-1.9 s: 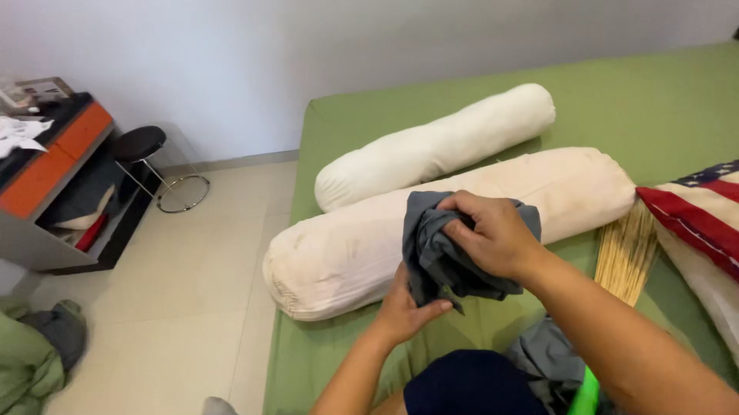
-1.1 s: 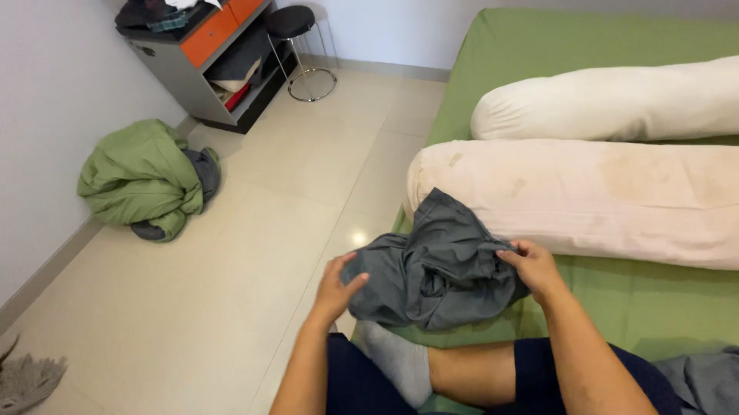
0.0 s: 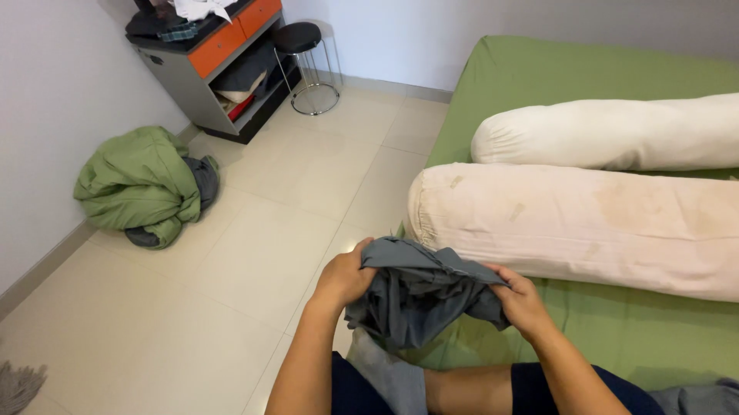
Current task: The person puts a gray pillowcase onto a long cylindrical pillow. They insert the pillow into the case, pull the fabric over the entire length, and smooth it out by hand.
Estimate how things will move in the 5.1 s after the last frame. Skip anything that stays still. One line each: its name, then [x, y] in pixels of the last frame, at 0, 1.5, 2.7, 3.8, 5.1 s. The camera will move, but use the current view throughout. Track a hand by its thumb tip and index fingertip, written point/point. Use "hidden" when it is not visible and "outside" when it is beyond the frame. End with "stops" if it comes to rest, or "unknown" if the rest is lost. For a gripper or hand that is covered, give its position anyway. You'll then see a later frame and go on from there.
gray pillowcase: [421, 290] [267, 210] [440, 290] [510, 286] [458, 283]
left hand: [371, 265]/[364, 231] [212, 269]/[222, 254] [346, 229]/[354, 209] [416, 260]/[420, 229] [407, 301]/[410, 272]
right hand: [491, 285]/[482, 269] [358, 246]/[335, 243] [576, 309]/[600, 282] [445, 263]/[448, 264] [441, 230]/[426, 232]

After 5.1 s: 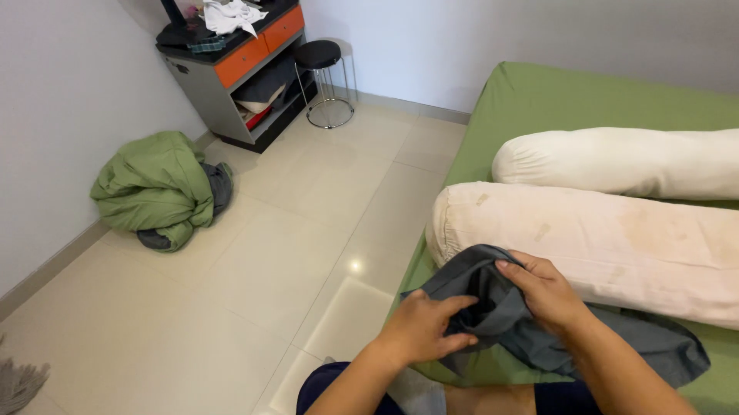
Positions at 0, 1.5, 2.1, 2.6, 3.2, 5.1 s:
gray pillowcase: [525, 323] [444, 270] [425, 216] [425, 320] [380, 248] [424, 254]
stained pale pink bolster pillow: [618, 251] [618, 251] [618, 251] [618, 251] [689, 247] [584, 361]
left hand: [471, 341]/[472, 309] [396, 304]/[393, 279] [239, 175]/[248, 156] [302, 307]/[308, 297] [236, 188]/[237, 186] [451, 280]/[449, 278]
right hand: [502, 264]/[484, 265] [424, 196]/[415, 187] [452, 96]/[445, 74] [422, 273]/[406, 260] [617, 310]/[644, 275] unknown

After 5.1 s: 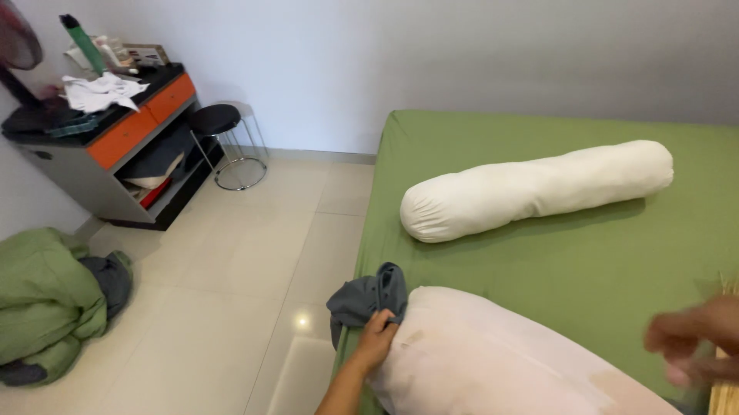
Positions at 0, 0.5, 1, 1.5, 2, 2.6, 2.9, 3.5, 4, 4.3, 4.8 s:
gray pillowcase: [366, 300] [328, 340] outside [325, 409] [321, 393] [273, 285] [287, 161] [372, 281] [400, 262] [379, 283] [364, 291]
stained pale pink bolster pillow: [520, 375] [452, 379] [463, 339] [463, 339] [463, 339] [463, 339] [463, 339] [463, 339] [479, 322] [499, 350] [479, 370]
left hand: [395, 321]/[393, 318] [339, 363]/[339, 355] [312, 357]/[307, 349] [312, 359]/[304, 351] [308, 359]/[308, 355] [204, 215]/[208, 204] [283, 211]/[283, 195] [361, 343]/[346, 332] [396, 299]/[413, 312] [399, 302]/[413, 306] [383, 349]/[394, 343]

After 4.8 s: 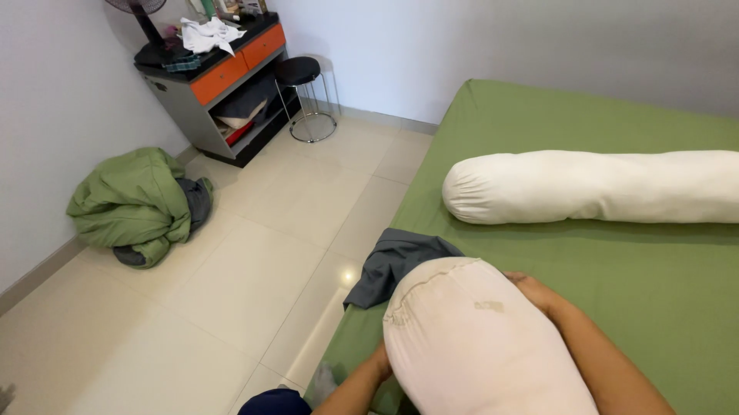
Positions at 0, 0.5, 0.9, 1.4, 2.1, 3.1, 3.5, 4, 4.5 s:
gray pillowcase: [393, 259] [407, 250] [411, 242] [412, 267] [413, 264] [418, 273] [417, 260] [423, 272] [421, 276]
stained pale pink bolster pillow: [491, 363] [488, 353] [481, 349] [480, 370] [521, 389] [545, 383] [553, 393] [543, 400] [546, 381]
left hand: [400, 319]/[413, 316] [399, 300]/[402, 294] [399, 268]/[404, 270] [400, 303]/[403, 300] [420, 335]/[414, 321] [457, 354]/[450, 331] [432, 287]/[433, 275] [460, 318]/[455, 307] [454, 354]/[442, 318]
right hand: [499, 284]/[490, 281] [494, 261]/[483, 251] [469, 255]/[468, 265] [481, 273]/[472, 260] [494, 309]/[497, 275] [526, 321]/[546, 287] [448, 396]/[454, 322] [491, 337]/[488, 316] [523, 341]/[545, 321]

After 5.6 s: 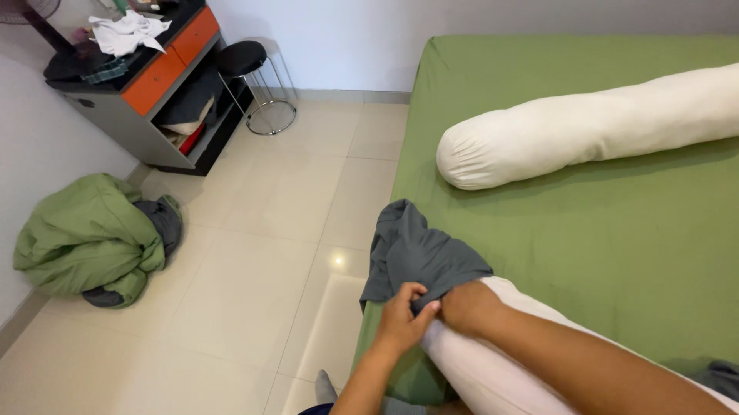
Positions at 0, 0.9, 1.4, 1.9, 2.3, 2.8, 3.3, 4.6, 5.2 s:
gray pillowcase: [416, 259] [443, 269] [444, 270] [432, 190] [381, 256] [385, 247] [414, 255] [418, 264] [415, 212]
stained pale pink bolster pillow: [531, 363] [552, 364] [571, 352] [563, 296] [515, 321] [484, 316] [503, 337] [512, 320] [520, 301]
left hand: [437, 304]/[425, 304] [458, 343]/[449, 331] [462, 371]/[453, 360] [465, 303]/[459, 279] [416, 300]/[408, 269] [404, 254]/[408, 237] [461, 298]/[452, 292] [449, 345]/[439, 320] [457, 322]/[444, 288]
right hand: [444, 318]/[453, 306] [507, 311]/[515, 290] [576, 297]/[575, 302] [523, 327]/[518, 271] [436, 358]/[418, 333] [453, 344]/[439, 285] [464, 323]/[467, 295] [507, 275]/[514, 262] [504, 319]/[493, 260]

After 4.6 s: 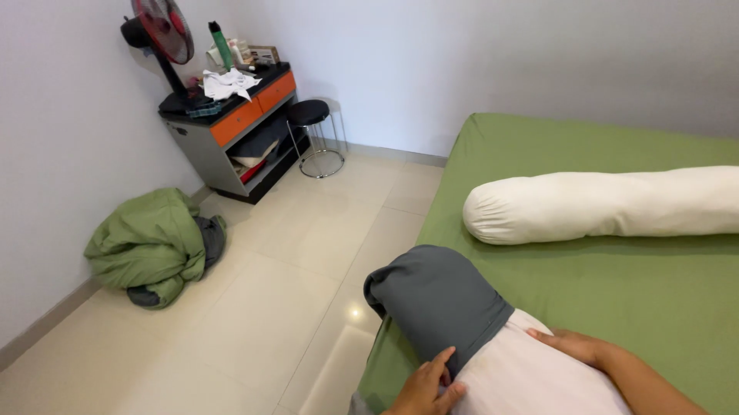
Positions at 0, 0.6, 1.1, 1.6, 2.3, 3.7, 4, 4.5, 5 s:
gray pillowcase: [436, 300] [441, 252] [409, 270] [429, 294] [431, 295] [426, 270] [428, 283] [425, 276] [420, 267]
stained pale pink bolster pillow: [525, 375] [528, 341] [513, 372] [520, 379] [510, 373] [524, 367] [533, 375] [537, 374] [545, 378]
left hand: [456, 385]/[451, 359] [468, 367]/[459, 329] [446, 302]/[444, 297] [466, 357]/[463, 346] [459, 384]/[455, 366] [443, 313]/[450, 293] [522, 328]/[522, 327] [476, 319]/[467, 297] [481, 288]/[477, 289]
right hand: [525, 329]/[535, 319] [511, 356]/[506, 300] [470, 394]/[449, 350] [477, 377]/[475, 357] [505, 321]/[500, 312] [502, 396]/[494, 327] [480, 394]/[468, 339] [487, 391]/[474, 335] [487, 386]/[476, 334]

